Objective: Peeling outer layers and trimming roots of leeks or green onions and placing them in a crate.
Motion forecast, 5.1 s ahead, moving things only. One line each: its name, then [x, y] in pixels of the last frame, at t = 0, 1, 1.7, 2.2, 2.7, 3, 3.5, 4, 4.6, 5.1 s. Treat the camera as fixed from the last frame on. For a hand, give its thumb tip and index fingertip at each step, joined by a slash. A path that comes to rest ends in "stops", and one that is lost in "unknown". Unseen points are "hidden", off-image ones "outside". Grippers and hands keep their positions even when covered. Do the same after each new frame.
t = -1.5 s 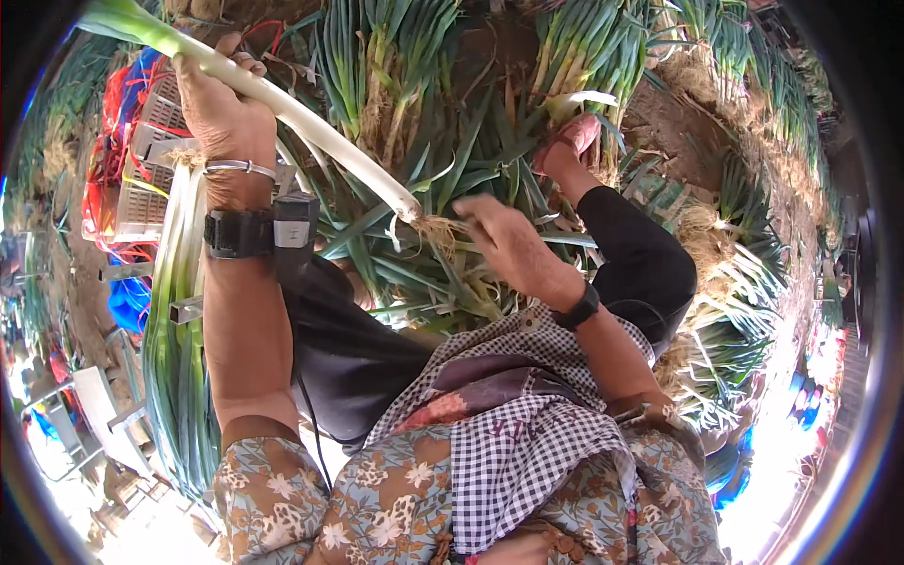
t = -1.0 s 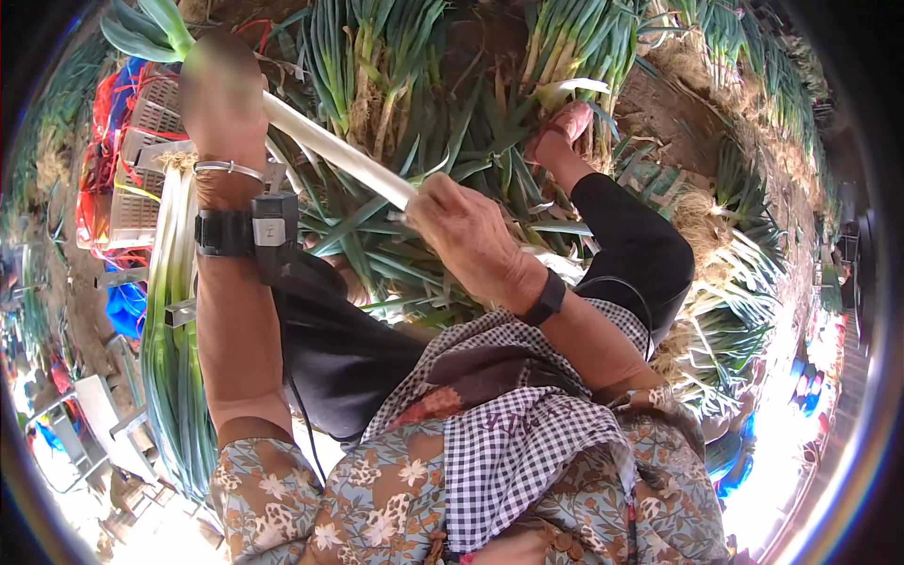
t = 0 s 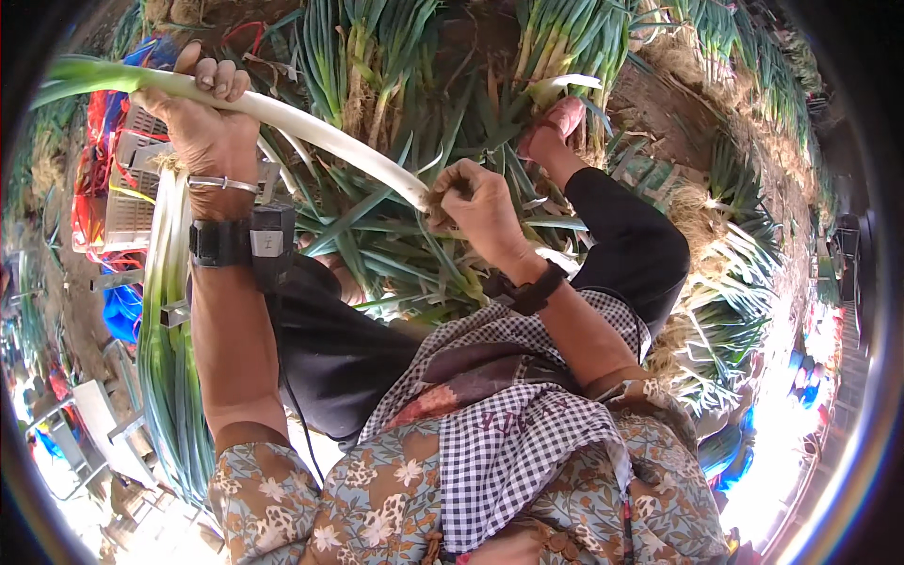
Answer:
leek with long white stalk: [282, 114] [282, 138] [271, 80] [152, 222] [182, 278] [195, 282] [186, 304] [190, 305] [184, 295] [194, 333]
left hand: [129, 90]/[201, 50] [157, 88]/[223, 61] [235, 94]/[251, 86] [127, 265]/[113, 268] [179, 310]/[172, 324] [190, 313]/[184, 328] [174, 348]/[174, 339] [186, 347]/[173, 334] [178, 375]/[159, 353] [179, 417]/[158, 389]
right hand: [443, 191]/[439, 188] [431, 243]/[426, 230] [417, 200]/[428, 182] [463, 168]/[474, 162] [464, 205]/[469, 199] [470, 224]/[474, 218] [471, 236]/[472, 229] [477, 235]/[477, 227] [256, 177]/[228, 169] [234, 194]/[215, 184]

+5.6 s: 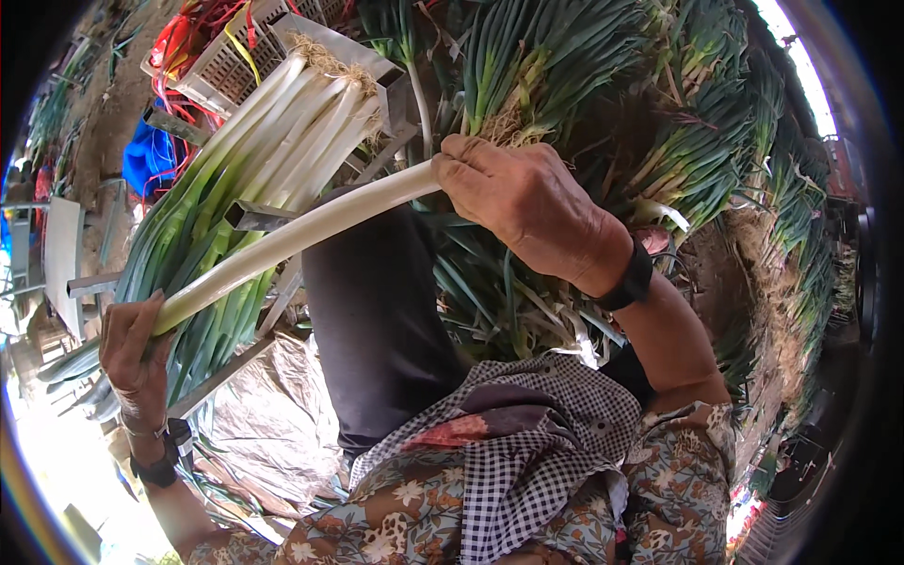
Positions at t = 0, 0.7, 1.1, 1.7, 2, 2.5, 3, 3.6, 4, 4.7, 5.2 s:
leek with long white stalk: [254, 260] [252, 260] [295, 246] [282, 253] [285, 271] [221, 179] [211, 190] stops
left hand: [170, 331]/[160, 293] [125, 325]/[115, 299] [146, 308]/[145, 280] [152, 302]/[148, 277] [203, 339]/[202, 290] [190, 239]/[187, 208] [257, 272]/[249, 260] [251, 276]/[258, 254] [269, 274]/[270, 251] [279, 273]/[267, 243] [246, 273]/[243, 259]
right hand: [463, 194]/[450, 174] [492, 162]/[488, 176] [609, 190]/[599, 185] [523, 240]/[518, 205] [547, 226]/[562, 214] [528, 221]/[525, 196] [405, 174]/[399, 148] [363, 130]/[359, 128] [368, 139]/[364, 132] [355, 156]/[350, 149] [427, 192]/[427, 177]

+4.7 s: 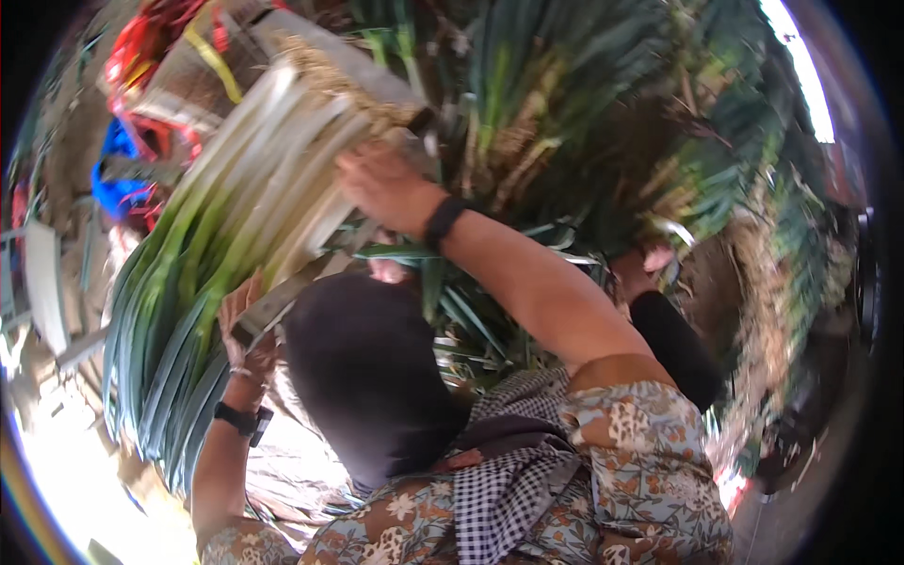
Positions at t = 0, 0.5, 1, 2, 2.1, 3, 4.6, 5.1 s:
leek with curved stalk: hidden [471, 155] [471, 155] [546, 178] [546, 183] [563, 174] [592, 211] [549, 180]
left hand: [279, 319]/[262, 287] [243, 320]/[237, 301] [660, 162]/[646, 115] [649, 167]/[636, 160] [647, 162]/[633, 154] [714, 216]/[701, 200] [681, 282]/[676, 293] [705, 199]/[686, 185]
right hand: [355, 189]/[348, 179] [436, 224]/[435, 207] [495, 348]/[488, 343] [554, 251]/[540, 268] [557, 262]/[543, 277] [626, 265]/[620, 268] [640, 352]/[624, 345] [589, 327]/[607, 313]

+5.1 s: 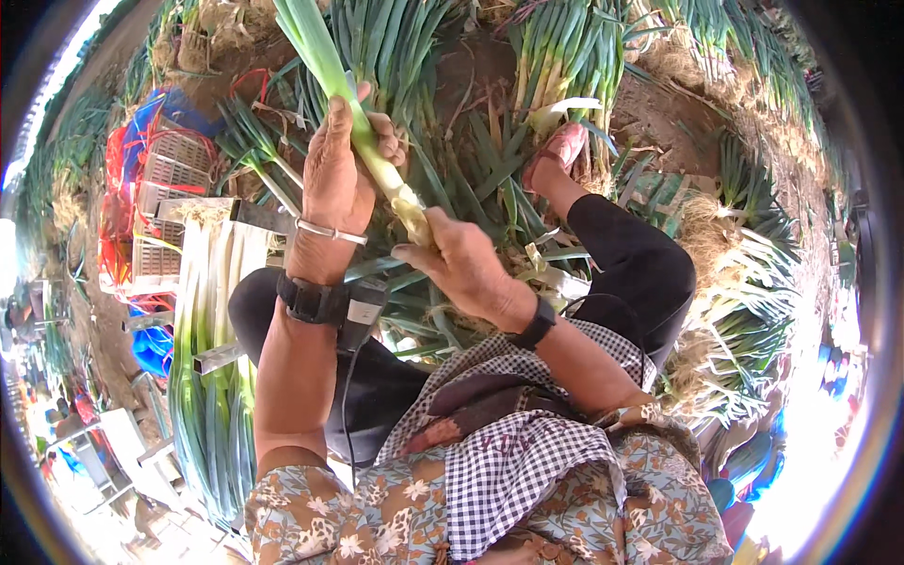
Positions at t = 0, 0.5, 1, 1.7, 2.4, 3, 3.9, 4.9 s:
leek with curved stalk: [379, 167] [360, 178] [297, 168] [333, 148] [383, 146] [385, 182] [331, 190] [355, 173]
left hand: [332, 96]/[374, 87] [305, 81]/[367, 67] [225, 79]/[278, 47] [248, 100]/[286, 76] [340, 119]/[365, 104] [345, 114]/[382, 125] [252, 112]/[307, 85] [296, 97]/[310, 89]
right hand: [405, 251]/[427, 229] [411, 236]/[410, 213] [448, 281]/[446, 274] [390, 226]/[387, 219] [432, 221]/[443, 208] [441, 228]/[428, 260] [409, 235]/[414, 236] [443, 252]/[451, 238]

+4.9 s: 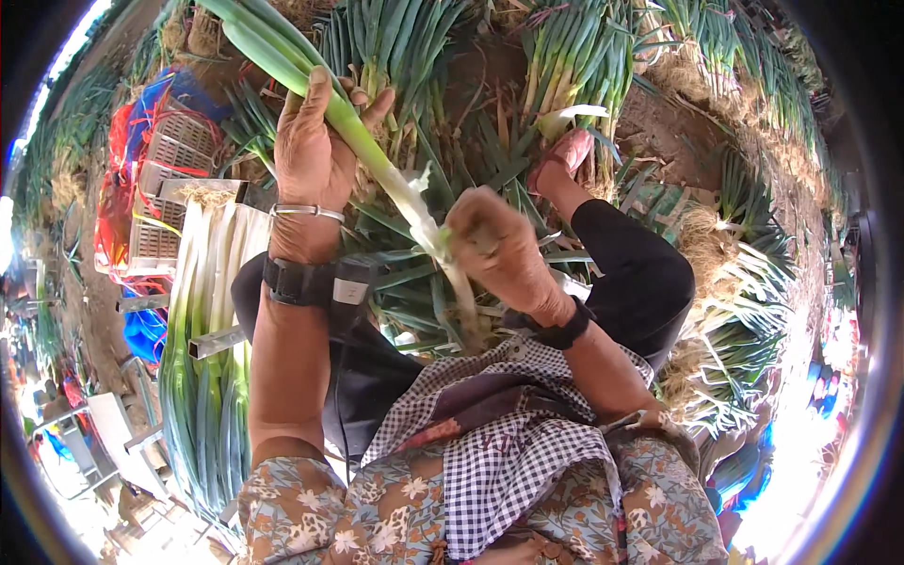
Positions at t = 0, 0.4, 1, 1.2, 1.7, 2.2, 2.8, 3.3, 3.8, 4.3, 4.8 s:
leek with curved stalk: [374, 158] [380, 159] [333, 167] [298, 173] [295, 166] [296, 166] [330, 157] [337, 153] [337, 148] [335, 163] [338, 158]
left hand: [321, 77]/[335, 72] [335, 76]/[345, 72] [253, 74]/[290, 47] [191, 92]/[222, 74] [182, 107]/[204, 95] [159, 129]/[179, 118] [250, 81]/[314, 46] [256, 86]/[311, 39] [255, 89]/[297, 47] [241, 85]/[301, 38] [262, 87]/[322, 45]
right hand: [456, 244]/[465, 230] [406, 202]/[430, 185] [397, 239]/[395, 221] [460, 287]/[455, 277] [432, 253]/[423, 220] [481, 260]/[476, 242] [383, 245]/[387, 232] [393, 222]/[404, 215] [396, 209]/[402, 203] [411, 208]/[409, 202] [399, 218]/[404, 220]

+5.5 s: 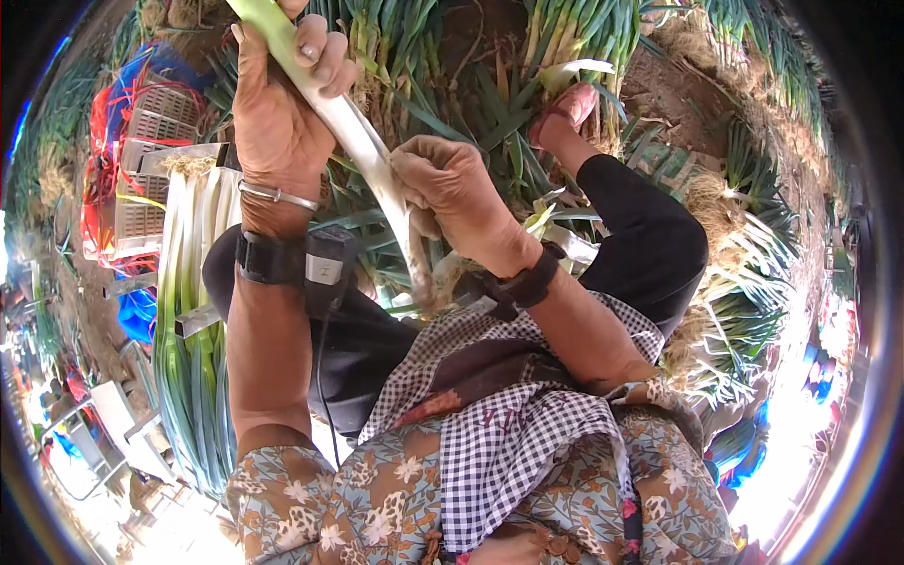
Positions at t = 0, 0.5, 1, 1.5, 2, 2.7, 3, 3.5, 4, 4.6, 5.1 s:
leek with curved stalk: [336, 110] [282, 119] [315, 112] [283, 125] [248, 152] [207, 175] [217, 159] [236, 149] [247, 110] [273, 128] [333, 115]
leek with dirty outer skin: hidden hidden hidden hidden hidden hidden [401, 83] [401, 83] [401, 83] [414, 136] [487, 171]
left hand: [248, 21]/outside [174, 59]/[227, 6] [218, 30]/outside [180, 46]/[217, 16] [118, 97]/[153, 68] [105, 130]/[132, 106] [144, 83]/[154, 84] [205, 88]/[229, 97] [217, 78]/[239, 90] [281, 65]/[303, 73] [357, 64]/[377, 74]
right hand: [397, 160]/[400, 175] [457, 290]/[444, 276] [418, 227]/[402, 199] [435, 251]/[432, 233] [475, 272]/[464, 247] [537, 287]/[535, 292] [519, 174]/[517, 169] [408, 142]/[409, 145] [396, 128]/[406, 127] [400, 185]/[390, 193] [518, 252]/[480, 254]

